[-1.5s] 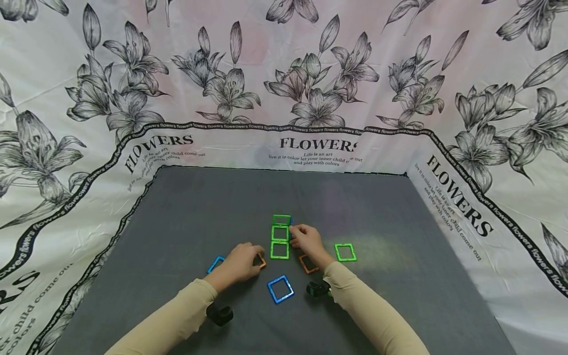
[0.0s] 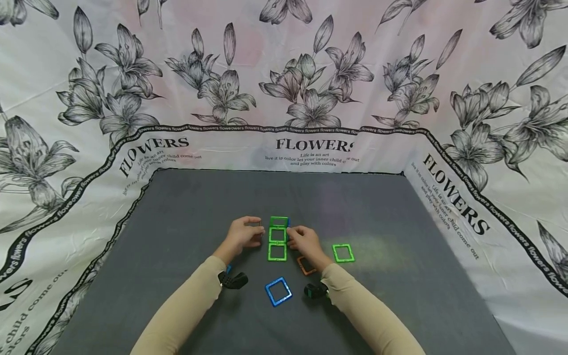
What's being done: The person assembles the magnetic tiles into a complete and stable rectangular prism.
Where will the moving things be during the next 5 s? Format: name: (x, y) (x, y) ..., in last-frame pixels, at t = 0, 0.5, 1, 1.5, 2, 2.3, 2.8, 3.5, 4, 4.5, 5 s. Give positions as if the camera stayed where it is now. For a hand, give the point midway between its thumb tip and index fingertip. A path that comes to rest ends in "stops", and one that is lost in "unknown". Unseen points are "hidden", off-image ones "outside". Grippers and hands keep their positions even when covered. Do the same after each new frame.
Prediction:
left hand: (267, 223) (272, 222) (273, 220) (274, 219) (275, 218) (276, 218) (277, 218) (277, 218) (280, 217) (280, 216) (275, 216)

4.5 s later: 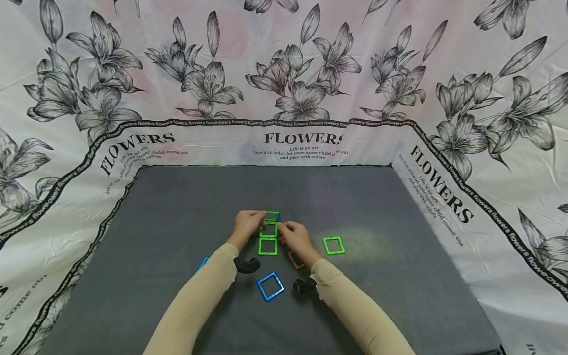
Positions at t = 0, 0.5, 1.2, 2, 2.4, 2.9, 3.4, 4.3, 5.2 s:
left hand: (270, 212) (266, 211) (267, 216) (267, 217) (268, 215) (268, 215) (268, 216) (265, 217) (241, 229)

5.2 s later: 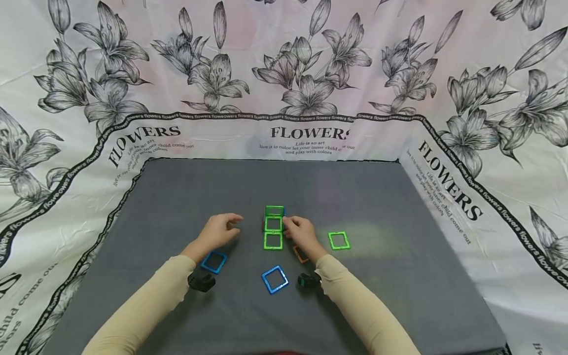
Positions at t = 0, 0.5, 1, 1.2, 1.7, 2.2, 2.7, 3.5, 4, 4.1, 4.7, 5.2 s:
blue square magnetic tile: (214, 261) (216, 260) (218, 261) (220, 260) (228, 251) (225, 243) (243, 237) (259, 235) stops
left hand: (247, 223) (228, 253) (226, 260) (229, 259) (236, 248) (234, 235) (249, 228) (264, 223) (267, 225) (267, 225) (271, 223) (270, 220)

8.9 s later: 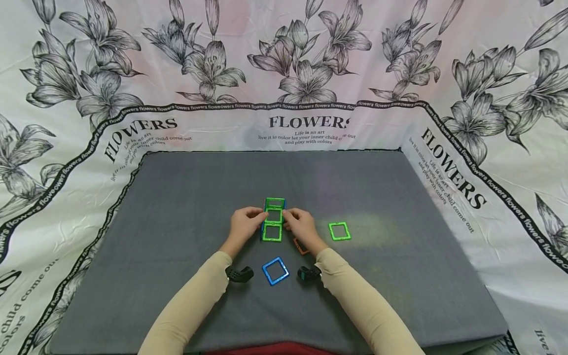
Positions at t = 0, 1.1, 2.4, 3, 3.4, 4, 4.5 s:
left hand: (271, 212) (270, 210) (269, 212) (269, 212) (269, 212) (267, 199) (273, 196)

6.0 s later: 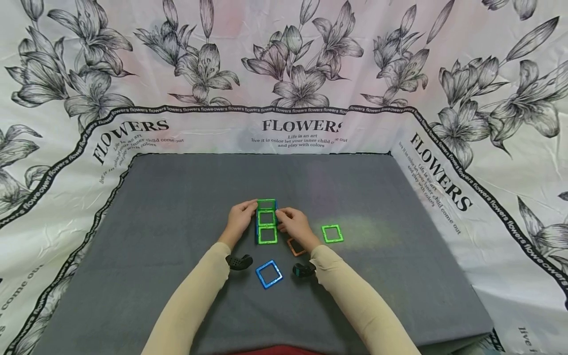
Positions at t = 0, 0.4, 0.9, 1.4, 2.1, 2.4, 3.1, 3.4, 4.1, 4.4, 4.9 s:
green square magnetic tile: (332, 234) (332, 234) (330, 231) (329, 231) (326, 225) (327, 225) (326, 226) (312, 222) (286, 227) (284, 230) (282, 230)
right hand: (281, 211) (309, 209) (329, 228) (329, 230) (327, 218) (329, 216) (329, 217) (316, 212) (292, 218) (290, 220) (287, 220)

